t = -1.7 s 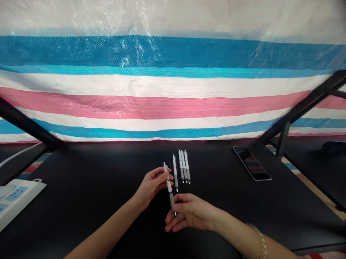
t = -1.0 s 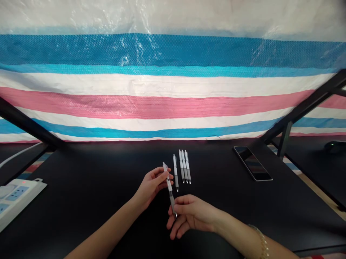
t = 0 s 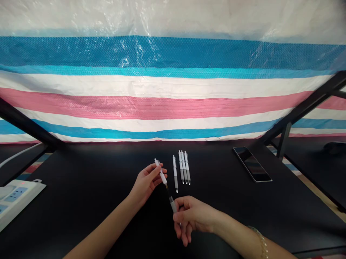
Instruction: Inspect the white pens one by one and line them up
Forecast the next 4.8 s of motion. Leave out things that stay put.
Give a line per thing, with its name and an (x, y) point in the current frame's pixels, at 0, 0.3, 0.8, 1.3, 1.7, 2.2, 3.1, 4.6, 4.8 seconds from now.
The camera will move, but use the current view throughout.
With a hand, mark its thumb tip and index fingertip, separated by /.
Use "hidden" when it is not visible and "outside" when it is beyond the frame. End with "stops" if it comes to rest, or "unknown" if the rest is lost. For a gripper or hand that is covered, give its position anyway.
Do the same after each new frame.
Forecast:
left hand: (162, 167)/(163, 166) (169, 175)/(170, 174) (169, 175)/(171, 175) (166, 173)/(169, 173) (166, 172)/(169, 171) (167, 172)/(168, 171) (167, 173)/(168, 171) (168, 174)/(165, 166) (168, 173)/(164, 164)
right hand: (174, 218)/(176, 215) (174, 213)/(177, 211) (174, 205)/(177, 210) (176, 197)/(174, 207) (177, 197)/(172, 207) (175, 203)/(175, 205) (176, 196)/(172, 201) (179, 201)/(168, 204) (179, 200)/(169, 204)

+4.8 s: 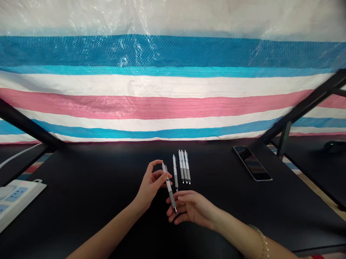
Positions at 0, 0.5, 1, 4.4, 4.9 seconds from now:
white pen with grey grip: (169, 188) (170, 189) (168, 186) (172, 171) (172, 171)

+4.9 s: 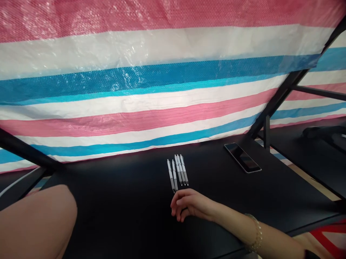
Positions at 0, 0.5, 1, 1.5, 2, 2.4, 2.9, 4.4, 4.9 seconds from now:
white pen with grey grip: (178, 170) (178, 170) (177, 171) (183, 169) (164, 188) (168, 194) stops
right hand: (178, 205)/(174, 206) (185, 188)/(178, 186) (181, 188)/(178, 191) (195, 175)/(196, 172) (180, 216)/(170, 209) (172, 204)/(169, 219) (172, 205)/(171, 216) (175, 206)/(172, 208) (174, 212)/(178, 209)

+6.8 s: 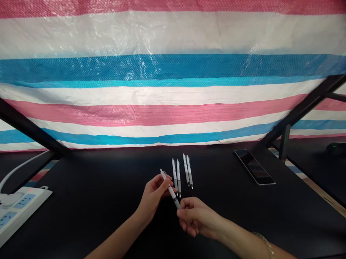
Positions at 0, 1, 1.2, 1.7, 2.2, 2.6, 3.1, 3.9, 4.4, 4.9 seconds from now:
left hand: (171, 179)/(172, 180) (167, 176)/(171, 177) (168, 177)/(171, 178) (168, 177)/(171, 177) (168, 177)/(170, 178) (171, 179)/(168, 169) (172, 179)/(168, 169) (169, 178)/(164, 166) stops
right hand: (177, 213)/(183, 213) (179, 201)/(174, 213) (177, 204)/(175, 213) (179, 199)/(173, 209) (179, 201)/(175, 213) (181, 202)/(170, 212) (181, 203)/(171, 211) (181, 205)/(171, 210) stops

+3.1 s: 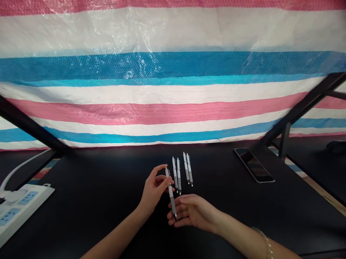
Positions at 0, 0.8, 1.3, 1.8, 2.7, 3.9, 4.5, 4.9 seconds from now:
white pen with grey grip: (171, 193) (169, 190) (168, 189) (169, 189) (173, 176) stops
white pen with grey grip: (187, 168) (187, 168) (187, 168) (187, 168) (187, 168) (192, 179) (171, 195) (173, 199)
left hand: (171, 177)/(168, 167) (168, 176)/(164, 164) (168, 175)/(165, 166) (168, 174)/(165, 166) (174, 177)/(169, 165) (164, 178)/(164, 173) (164, 177)/(166, 174) (168, 180)/(169, 178)
right hand: (181, 200)/(171, 208) (181, 202)/(171, 207) (180, 204)/(171, 207) (180, 204)/(171, 207) (183, 203)/(178, 205) (202, 186)/(204, 185) (177, 209)/(168, 218) (175, 223)/(175, 232)

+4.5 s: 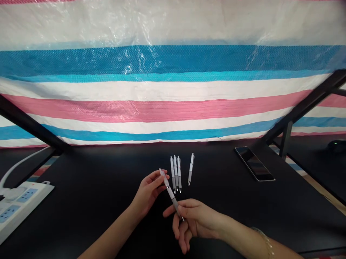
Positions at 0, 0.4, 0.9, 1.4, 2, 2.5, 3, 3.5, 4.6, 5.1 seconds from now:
white pen with grey grip: (171, 194) (173, 198) (171, 195) (170, 194) (171, 195) (170, 195) (165, 188) (171, 193) (169, 189) (170, 190)
left hand: (165, 175)/(166, 172) (169, 178)/(169, 176) (167, 176)/(168, 172) (166, 175)/(167, 172) (165, 175)/(166, 172) (163, 173)/(164, 170) (152, 165)/(153, 163) (167, 176)/(166, 177) (162, 173)/(163, 174) (162, 173)/(163, 173)
right hand: (177, 207)/(168, 216) (175, 221)/(175, 230) (177, 207)/(173, 216) (177, 208)/(174, 212) (177, 209)/(174, 211) (177, 219)/(176, 219) (179, 228)/(182, 222) (177, 214)/(182, 213) (178, 200)/(176, 210) (177, 204)/(177, 206)

